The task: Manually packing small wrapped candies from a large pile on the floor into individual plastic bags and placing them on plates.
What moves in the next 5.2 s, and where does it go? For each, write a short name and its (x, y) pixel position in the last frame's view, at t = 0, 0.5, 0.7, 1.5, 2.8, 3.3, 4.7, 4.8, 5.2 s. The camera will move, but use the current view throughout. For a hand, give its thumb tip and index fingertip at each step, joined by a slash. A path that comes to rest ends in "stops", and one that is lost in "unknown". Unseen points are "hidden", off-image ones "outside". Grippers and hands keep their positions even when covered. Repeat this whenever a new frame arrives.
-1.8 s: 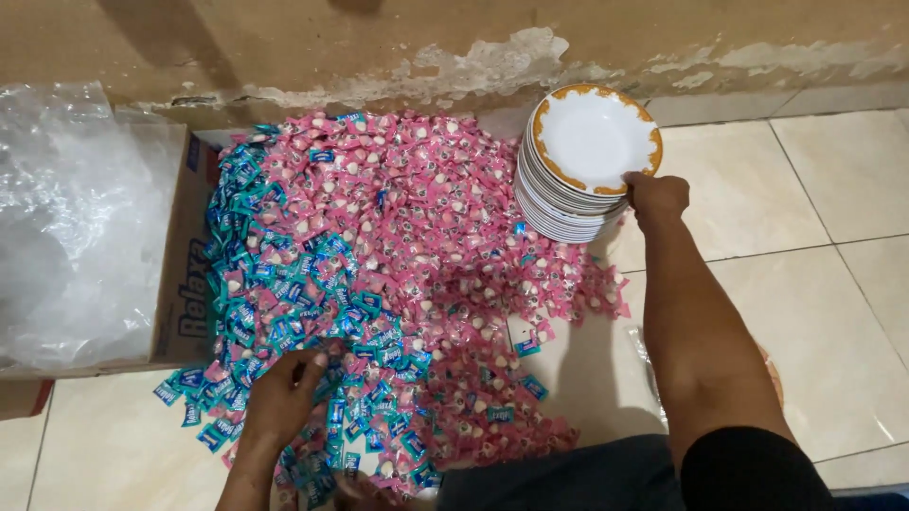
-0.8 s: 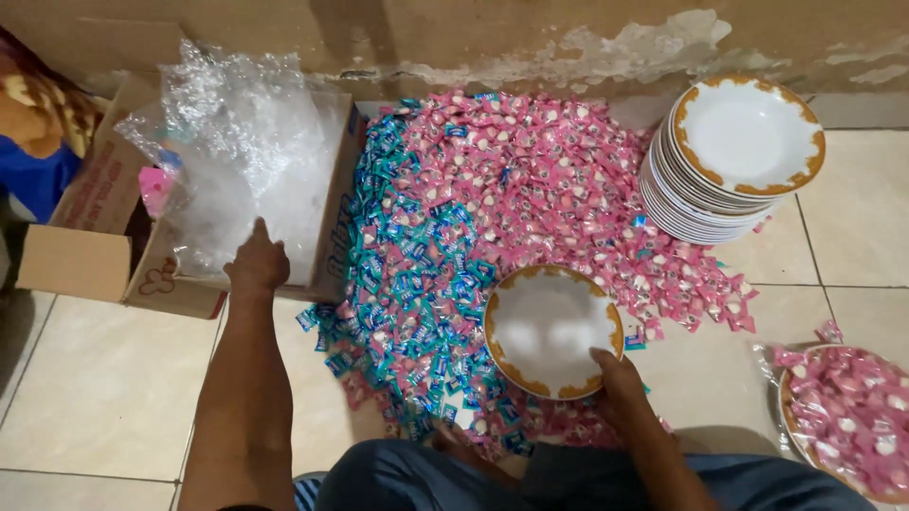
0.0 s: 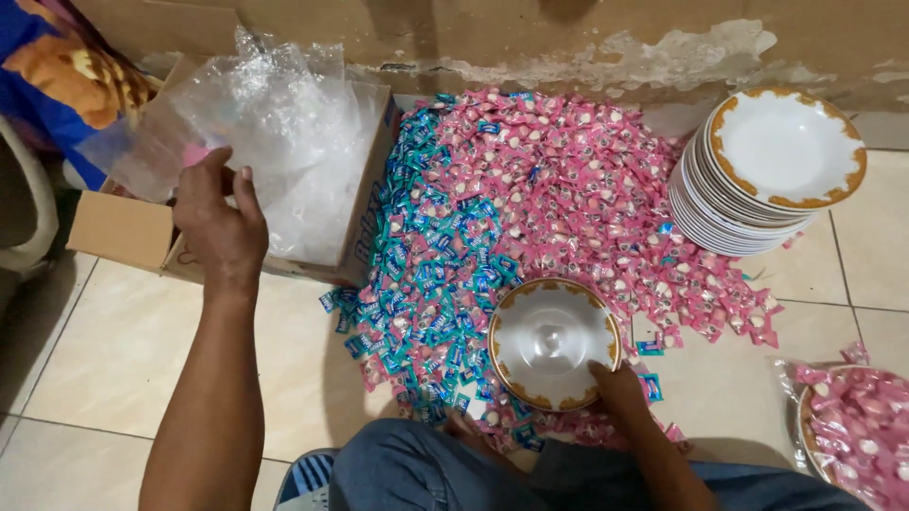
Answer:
white plate with gold rim: (554, 345) (585, 388) (585, 388) (571, 362) (580, 387) (588, 385) (516, 341) (515, 346) (507, 353)
clear plastic bag: (263, 135) (481, 273) (514, 297) (484, 323) (502, 254) (549, 261) (510, 301) (509, 291) (531, 340)
left hand: (240, 168)/(228, 153) (461, 380)/(472, 368) (486, 397)/(488, 390) (469, 316)/(468, 318) (535, 361)/(556, 353) (482, 321)/(470, 306) (466, 297)/(469, 293) (449, 289)/(455, 286) (532, 379)/(540, 373)
right hand: (591, 363)/(597, 357) (801, 207)/(685, 180) (608, 226)/(583, 228) (576, 348)/(592, 337) (618, 360)/(611, 322) (628, 362)/(625, 337) (552, 261)/(548, 279) (569, 246)/(559, 256) (546, 350)/(543, 348)

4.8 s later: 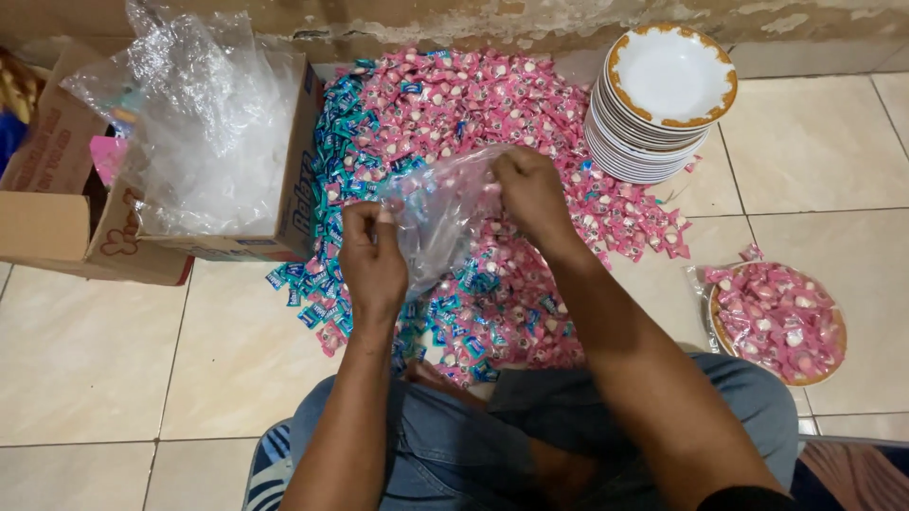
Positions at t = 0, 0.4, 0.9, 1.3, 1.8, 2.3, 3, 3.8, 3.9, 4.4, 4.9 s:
white plate with gold rim: (438, 238) (446, 274) (455, 276) (442, 277) stops
clear plastic bag: (440, 216) (474, 272) (467, 277) (456, 282) stops
handful of pink wrapped candies: hidden hidden hidden hidden hidden hidden (597, 265) (598, 264) (602, 265) (552, 279) (562, 261)
left hand: (382, 215)/(387, 211) (473, 296)/(479, 289) (424, 256)/(435, 260) (441, 246)/(442, 247) (438, 264)/(442, 275) (423, 259)/(433, 251) (430, 259)/(437, 255) (433, 257)/(440, 256) stops
right hand: (490, 170)/(484, 183) (493, 286)/(490, 286) (517, 285)/(516, 271) (487, 262)/(486, 256) (495, 250)/(488, 231) (518, 319)/(540, 281) (616, 246)/(589, 229) (603, 257)/(593, 247) (613, 262)/(602, 250) (560, 281)/(555, 272) (578, 243)/(554, 235)

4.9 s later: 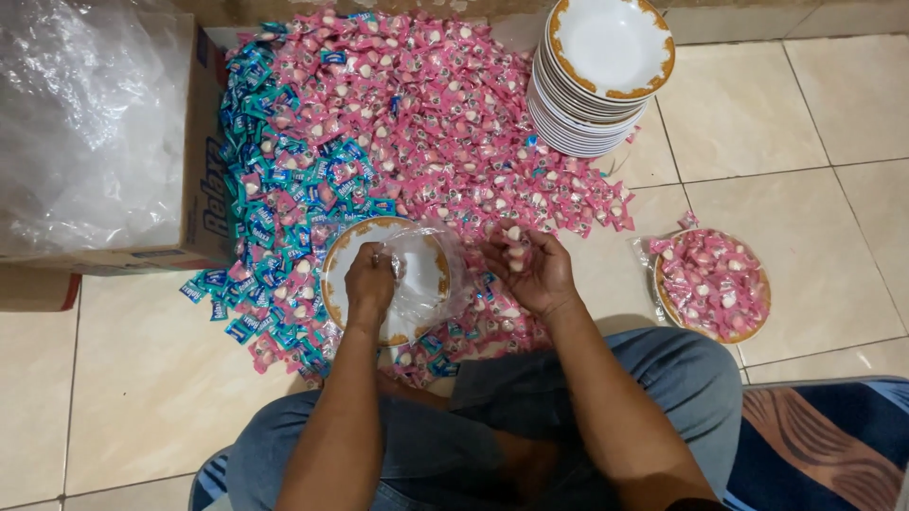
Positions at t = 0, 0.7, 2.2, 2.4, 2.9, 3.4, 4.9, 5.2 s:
handful of pink wrapped candies: (514, 250) (492, 253) hidden hidden hidden hidden hidden hidden
handful of pink wrapped candies: hidden hidden (538, 268) (539, 273) (499, 296) (448, 274) hidden hidden
right hand: (529, 231)/(504, 223) (487, 244)/(487, 250) (560, 260)/(528, 236) (579, 234)/(524, 230) (494, 314)/(496, 295) (434, 256)/(439, 258) (541, 214)/(516, 194) (542, 223)/(519, 201)

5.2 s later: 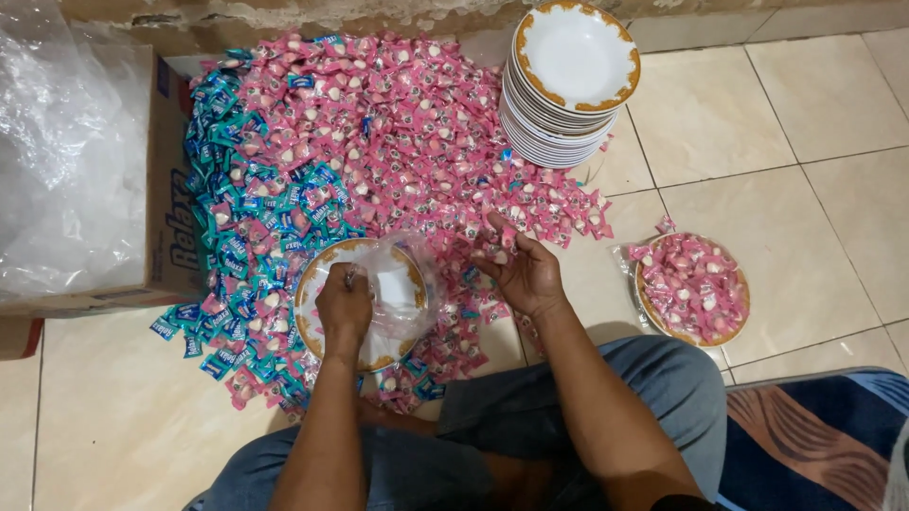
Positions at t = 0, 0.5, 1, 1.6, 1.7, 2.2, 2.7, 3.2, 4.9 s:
handful of pink wrapped candies: (500, 244) (388, 285) hidden hidden hidden hidden hidden hidden hidden
handful of pink wrapped candies: hidden hidden hidden (485, 245) (486, 262) (491, 269) (383, 286) hidden hidden
handful of pink wrapped candies: hidden hidden hidden hidden hidden hidden hidden (444, 248) (506, 264)
right hand: (519, 238)/(495, 216) (389, 279)/(383, 271) (460, 240)/(455, 213) (489, 245)/(483, 220) (496, 235)/(488, 229) (528, 250)/(486, 236) (373, 305)/(368, 273) (450, 271)/(437, 245) (515, 233)/(485, 241)

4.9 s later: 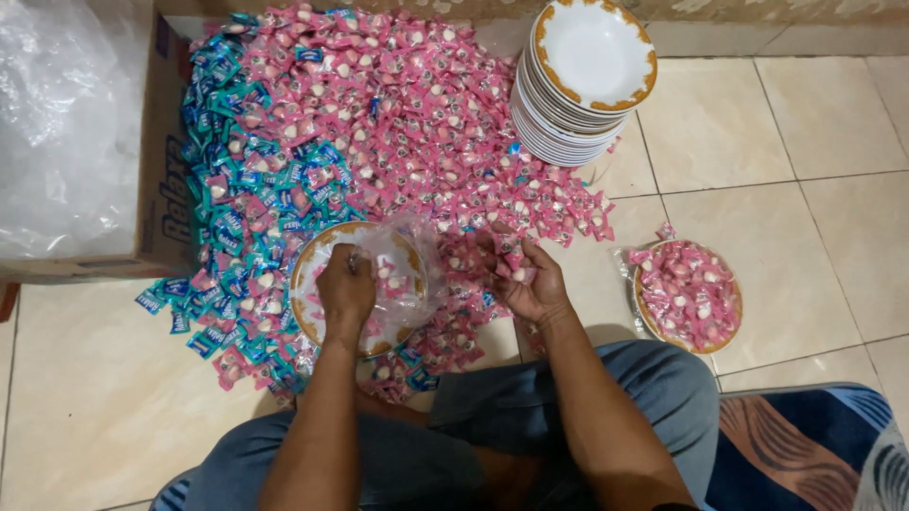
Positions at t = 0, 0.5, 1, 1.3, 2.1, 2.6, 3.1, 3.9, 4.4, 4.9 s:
handful of pink wrapped candies: (513, 260) (381, 271) hidden hidden hidden hidden hidden hidden hidden hidden
handful of pink wrapped candies: hidden hidden hidden (481, 251) (518, 235) (406, 271) hidden hidden hidden hidden
right hand: (525, 229)/(493, 235) (378, 268)/(374, 246) (445, 286)/(445, 249) (493, 247)/(488, 224) (541, 232)/(515, 204) (432, 260)/(415, 244) (463, 221)/(461, 203) (516, 217)/(519, 213) (533, 230)/(510, 204) (505, 239)/(491, 209)

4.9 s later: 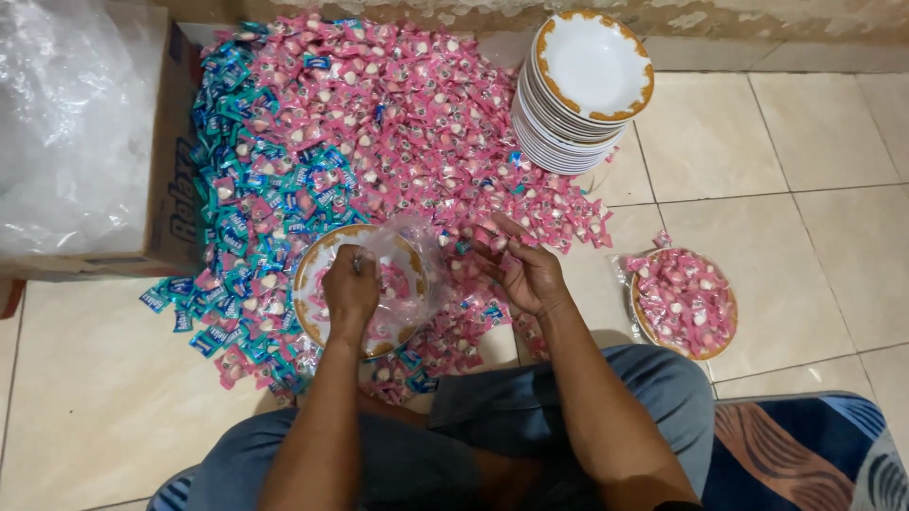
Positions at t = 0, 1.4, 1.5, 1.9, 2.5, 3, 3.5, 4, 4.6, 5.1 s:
handful of pink wrapped candies: hidden hidden hidden (514, 264) (506, 266) (523, 265) (409, 269) hidden hidden hidden
handful of pink wrapped candies: hidden hidden hidden hidden hidden hidden hidden hidden (507, 253) (520, 266)
right hand: (506, 244)/(493, 215) (496, 230)/(494, 210) (507, 237)/(511, 212) (521, 249)/(516, 233) (506, 252)/(510, 244) (553, 242)/(525, 242) (404, 238)/(405, 248) (470, 233)/(464, 217) (501, 254)/(497, 240) (529, 243)/(519, 239)

